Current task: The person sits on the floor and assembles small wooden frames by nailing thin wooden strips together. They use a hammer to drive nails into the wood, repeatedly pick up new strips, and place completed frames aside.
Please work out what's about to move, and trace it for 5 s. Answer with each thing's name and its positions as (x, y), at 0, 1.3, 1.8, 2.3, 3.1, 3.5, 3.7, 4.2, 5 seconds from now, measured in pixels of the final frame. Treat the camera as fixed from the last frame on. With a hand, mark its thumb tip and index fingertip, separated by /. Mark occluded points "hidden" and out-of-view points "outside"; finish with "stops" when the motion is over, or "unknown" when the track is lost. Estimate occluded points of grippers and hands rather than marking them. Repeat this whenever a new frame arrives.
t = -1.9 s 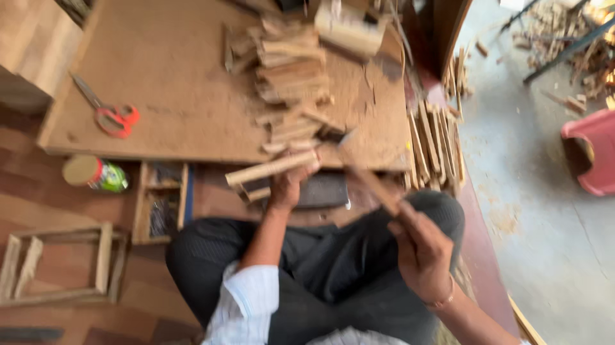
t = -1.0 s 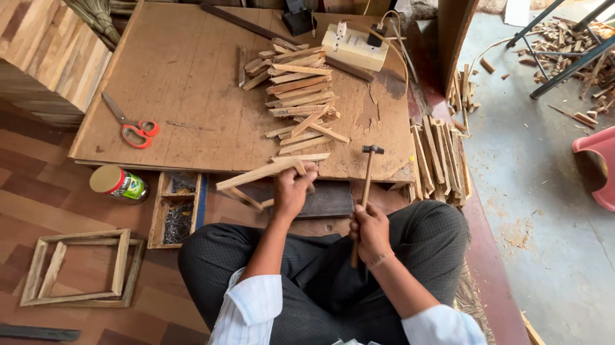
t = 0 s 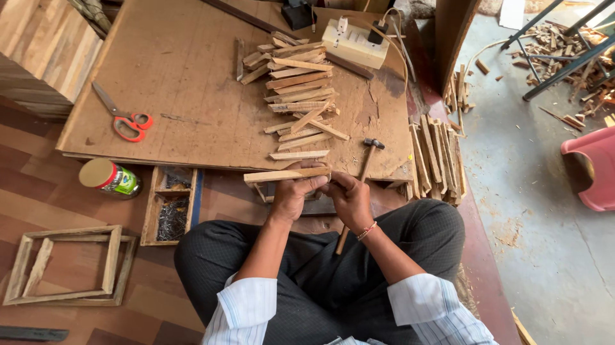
small hammer: (357, 195) (356, 194) (389, 189) (376, 200) (381, 195) (360, 188) (358, 189) (355, 196) (354, 201)
rectangular wooden frame: (286, 186) (290, 189) (290, 190) (291, 188) (284, 178) (181, 155) (90, 217) (63, 280) (63, 280)
left hand: (321, 179)/(322, 168) (326, 181)/(323, 174) (329, 179)/(325, 176) (329, 180)/(329, 174) (325, 168)/(326, 161) (270, 160)/(248, 139) (187, 197)/(152, 176) (158, 200)/(140, 187) (285, 173)/(285, 170)
right hand: (325, 186)/(324, 174) (346, 186)/(353, 183) (398, 228)/(400, 208) (394, 235)/(397, 216) (380, 209)/(376, 204) (356, 189)/(353, 191) (354, 191)/(350, 193) (348, 198)/(353, 190) (448, 177)/(456, 173)

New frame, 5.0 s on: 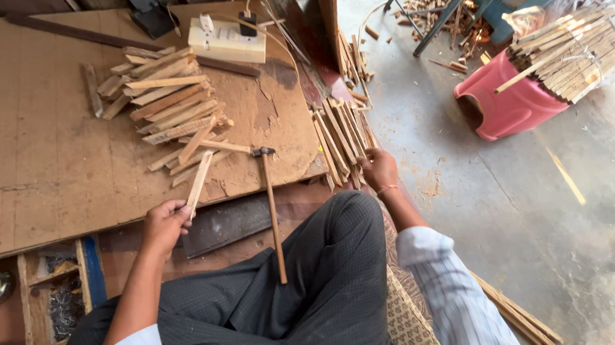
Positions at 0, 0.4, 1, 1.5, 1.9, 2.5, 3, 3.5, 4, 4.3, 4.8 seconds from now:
small hammer: (274, 215) (274, 215) (274, 215) (274, 215) (274, 215) (274, 215) (274, 215) (274, 215) (269, 213) (273, 198) (281, 212)
short pale wooden strip: (199, 184) (201, 186) (170, 181) (159, 225) (157, 228) (158, 229) (155, 232) (157, 236) (156, 234) (158, 231) (166, 228)
long dark wooden strip: hidden hidden (337, 128) (258, 184) (231, 194) (224, 203) (222, 206) (222, 205) hidden hidden hidden
left hand: (190, 207)/(190, 202) (203, 212)/(201, 206) (195, 203)/(203, 194) (210, 218)/(203, 207) (206, 214)/(200, 201) (205, 212)/(205, 200) (205, 218)/(201, 203) (205, 215)/(200, 210) (205, 211)/(197, 209) (205, 208)/(199, 205) (212, 205)/(207, 202)
right hand: (357, 157)/(364, 150) (349, 163)/(352, 156) (350, 146)/(354, 143) (278, 178)/(269, 169) (219, 212)/(214, 202) (214, 213)/(216, 207) (209, 217)/(209, 209) (211, 214)/(213, 209) (259, 213)/(264, 206) (293, 237)/(289, 221) (307, 249)/(303, 228)

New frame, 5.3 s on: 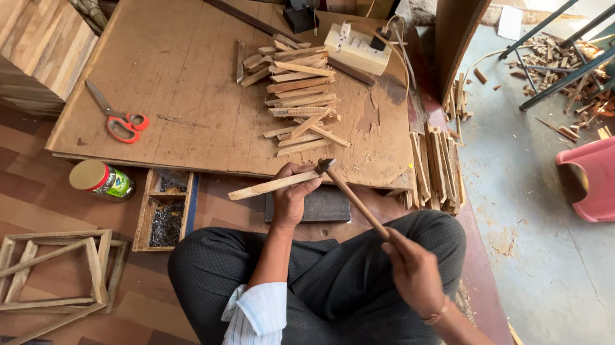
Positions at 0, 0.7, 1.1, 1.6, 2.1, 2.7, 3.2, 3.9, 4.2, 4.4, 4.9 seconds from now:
small hammer: (363, 208) (369, 214) (350, 230) (327, 230) stops
short pale wooden strip: (274, 185) (274, 186) (256, 184) (319, 109) (365, 100) stops
long dark wooden strip: hidden hidden (301, 198) (358, 156) (385, 139) stops
short tan wooden strip: (310, 123) (310, 123) (310, 123) (310, 123) (323, 123) (317, 165) (291, 163) (262, 184) (267, 181) (263, 178) (267, 182)
long brown wooden strip: hidden hidden hidden hidden hidden hidden hidden (331, 184) (317, 178) stops
left hand: (317, 181)/(311, 178) (313, 177)/(312, 171) (297, 172)/(298, 165) (321, 152)/(318, 147) (306, 137)/(305, 128) (310, 188)/(313, 180) (307, 181)/(307, 174) (307, 186)/(303, 173) (306, 182)/(302, 171) (300, 178)/(296, 167) (305, 183)/(302, 169)
right hand: (391, 248)/(393, 229) (386, 249)/(386, 232) (354, 237)/(344, 235) (356, 193)/(360, 187) (399, 152)/(409, 147) (429, 189)/(432, 191) (423, 199)/(424, 202) (336, 191)/(336, 178) (303, 191)/(303, 183) (303, 188)/(305, 182) (310, 185)/(309, 176)

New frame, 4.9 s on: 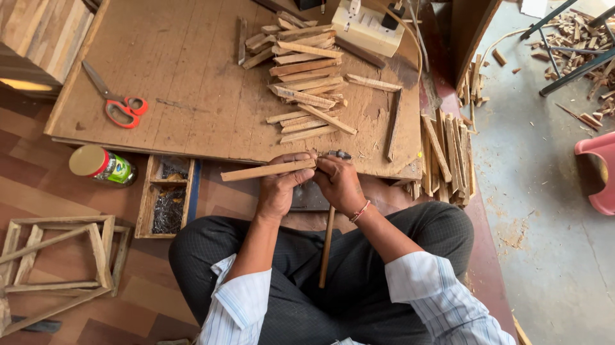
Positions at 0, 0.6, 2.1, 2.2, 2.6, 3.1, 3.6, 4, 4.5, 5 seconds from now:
small hammer: (331, 220) (331, 220) (367, 189) (367, 186) (380, 185) (374, 190) (365, 191) (378, 192) (345, 221) (345, 221)
long dark wooden strip: (394, 126) (394, 126) (394, 126) (394, 126) (394, 126) (394, 126) (394, 126) (394, 126) (394, 126) (411, 111)
short tan wooden strip: (268, 171) (269, 171) (274, 164) (275, 164) (274, 164) (274, 165) (274, 166) (270, 170) (275, 145) (293, 115)
long brown wooden strip: (316, 165) (316, 168) hidden hidden hidden hidden hidden hidden hidden (294, 170)
left hand: (308, 172)/(305, 158) (308, 173)/(308, 159) (317, 160)/(311, 154) (318, 159)/(313, 154) (316, 158)/(313, 156) (317, 157)/(310, 156) (317, 159)/(315, 151) (315, 159)/(311, 154) (315, 160)/(314, 155) (272, 144)/(274, 132)
right hand: (314, 174)/(312, 164) (312, 174)/(311, 168) (380, 228)/(380, 211) (387, 227)/(389, 209) (391, 226)/(396, 207) (394, 227)/(397, 209) (387, 225)/(389, 210) (378, 230)/(374, 232) (369, 164)/(390, 152) (416, 117)/(422, 116)

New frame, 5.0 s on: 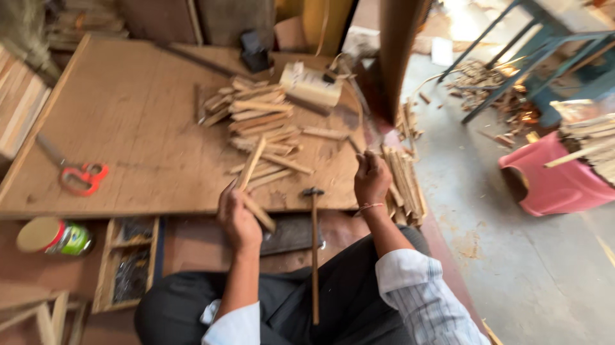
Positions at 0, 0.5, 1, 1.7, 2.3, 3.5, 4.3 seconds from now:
small hammer: (315, 255) (315, 255) (315, 255) (315, 255) (315, 255) (315, 255) (337, 220)
short pale wooden strip: (325, 133) (267, 241) (256, 232) (236, 237) (230, 234) (232, 232) (243, 248)
long dark wooden strip: (356, 149) (306, 226) (288, 225) (288, 224) hidden hidden hidden
short tan wooden strip: (252, 163) (264, 196) (257, 201) (251, 218) (242, 217) (245, 217) (253, 216)
long brown wooden strip: (258, 213) (232, 226) (226, 225) (217, 236) (214, 232) (215, 234) (219, 246)
left hand: (235, 191)/(236, 180) (219, 199)/(227, 186) (223, 201)/(223, 193) (286, 221)/(282, 209) (279, 218)/(283, 204) (283, 216)/(282, 207) (290, 203)/(286, 201)
right hand: (360, 153)/(364, 152) (312, 202)/(314, 193) (291, 207)/(293, 196) (286, 231)/(285, 225) (283, 221)/(284, 218) (285, 224)/(287, 210) (363, 259)/(363, 239)

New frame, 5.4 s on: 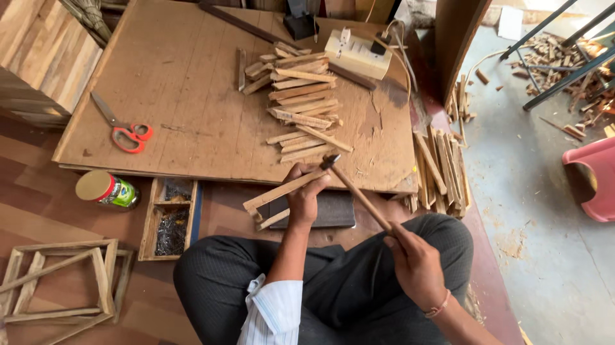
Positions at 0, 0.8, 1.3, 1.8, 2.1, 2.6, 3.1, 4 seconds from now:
small hammer: (366, 204) (358, 222) (355, 225) (355, 225) (355, 225) (355, 225) (355, 225) (360, 225)
short pale wooden strip: (276, 218) (326, 203) (313, 177) (285, 172) (287, 174) (282, 178) (278, 188) (283, 190)
long dark wooden strip: hidden (256, 206) (277, 167) (256, 190) (258, 193) (253, 190) (249, 200) (250, 211)
short tan wooden strip: (285, 189) (321, 183) (283, 193) (270, 225) (271, 229) (269, 216) (266, 207) (271, 217)
long brown wooden strip: (255, 215) (256, 184) (348, 209) (318, 221) (319, 226) (318, 217) hidden hidden
left hand: (324, 177)/(319, 173) (320, 173)/(322, 170) (339, 198)/(333, 187) (306, 190)/(310, 180) (302, 190)/(310, 177) (312, 197)/(313, 186) (319, 194)/(318, 181) (324, 187)/(316, 186)
right hand: (388, 245)/(390, 226) (346, 224)/(359, 211) (337, 208)/(344, 188) (316, 210)/(323, 199) (315, 214)/(322, 203) (318, 213)/(322, 199) (321, 197)/(322, 188) (352, 229)/(346, 230)

